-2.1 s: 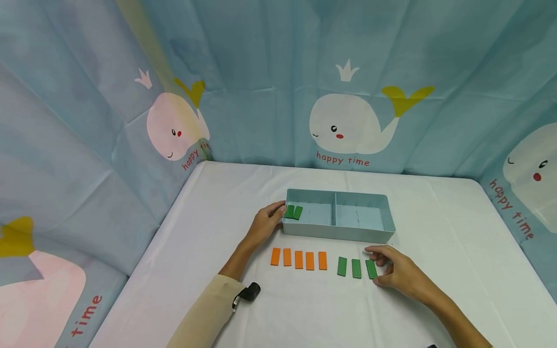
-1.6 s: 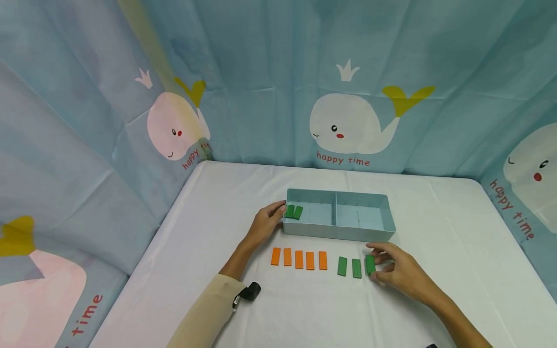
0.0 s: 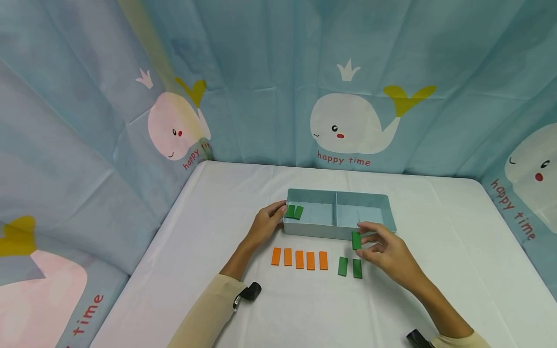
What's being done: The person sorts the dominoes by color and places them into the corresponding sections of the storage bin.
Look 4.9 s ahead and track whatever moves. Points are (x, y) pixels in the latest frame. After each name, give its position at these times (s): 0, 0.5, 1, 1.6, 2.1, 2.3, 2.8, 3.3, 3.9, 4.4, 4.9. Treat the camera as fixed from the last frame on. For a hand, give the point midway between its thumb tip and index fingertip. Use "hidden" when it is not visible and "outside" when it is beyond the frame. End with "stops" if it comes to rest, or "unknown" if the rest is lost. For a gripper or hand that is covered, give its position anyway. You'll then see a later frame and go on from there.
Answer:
green domino: (356, 241) (352, 233) (348, 227) (341, 223) (335, 217) (332, 215) (326, 211) (317, 208) (310, 206) (306, 205) (304, 207)
right hand: (354, 239) (350, 232) (344, 226) (338, 221) (332, 216) (329, 214) (322, 210) (313, 206) (305, 204) (301, 203) (298, 205)

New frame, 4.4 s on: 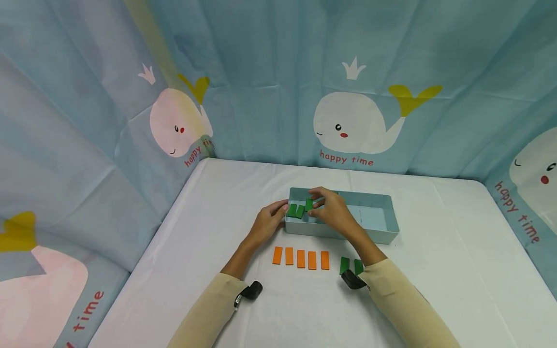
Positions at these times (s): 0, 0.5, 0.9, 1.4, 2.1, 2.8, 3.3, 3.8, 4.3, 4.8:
right hand: (303, 203) (301, 204) (299, 207) (300, 203) (308, 209) (321, 220) (331, 231) (339, 239) (345, 247) (350, 255)

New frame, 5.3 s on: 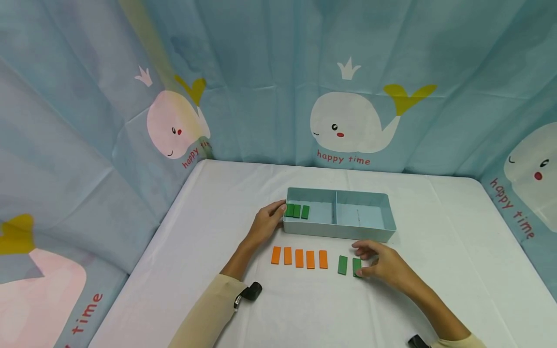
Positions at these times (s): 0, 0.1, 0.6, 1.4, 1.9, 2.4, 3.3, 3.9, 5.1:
green domino: (357, 267) (357, 267) (357, 267) (355, 264) (355, 258) (352, 250) (348, 237) (342, 228) (328, 217)
right hand: (349, 263) (349, 264) (350, 269) (349, 264) (350, 259) (347, 251) (345, 237) (338, 230) (323, 219)

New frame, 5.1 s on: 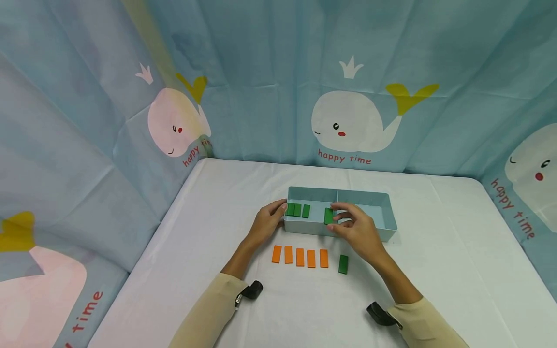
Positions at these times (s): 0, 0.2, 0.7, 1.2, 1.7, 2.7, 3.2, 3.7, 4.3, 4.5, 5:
green domino: (329, 217) (326, 215) (324, 211) (320, 206) (315, 204) (311, 205) (311, 208) stops
right hand: (324, 218) (322, 216) (319, 211) (315, 206) (310, 203) (304, 203) (305, 205) (305, 205) (305, 202) (306, 203) (313, 207)

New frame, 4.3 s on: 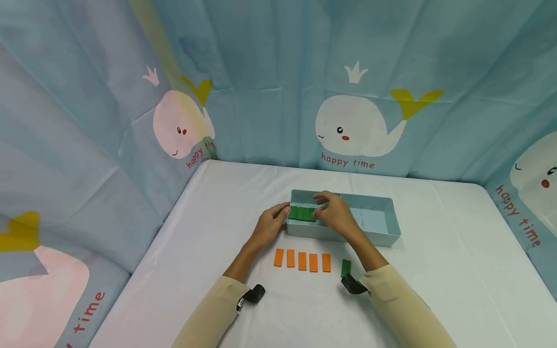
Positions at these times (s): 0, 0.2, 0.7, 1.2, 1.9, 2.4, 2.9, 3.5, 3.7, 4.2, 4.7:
right hand: (309, 205) (309, 206) (316, 210) (323, 219) (333, 238) (337, 249) (339, 257) (339, 268) stops

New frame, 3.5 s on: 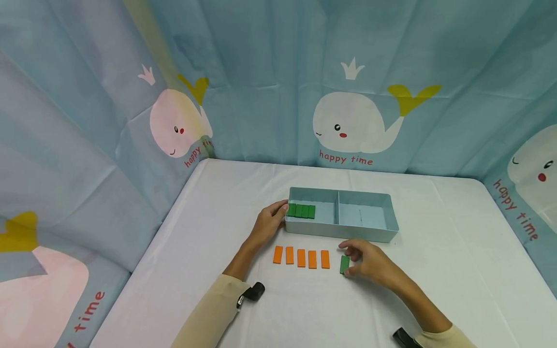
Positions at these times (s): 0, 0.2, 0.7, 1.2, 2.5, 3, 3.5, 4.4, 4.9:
green domino: (345, 265) (345, 265) (344, 264) (344, 263) (337, 245) (331, 235) (324, 226) (312, 216) (311, 211)
right hand: (337, 264) (337, 266) (336, 266) (336, 264) (331, 246) (324, 236) (318, 227) (306, 216) (304, 209)

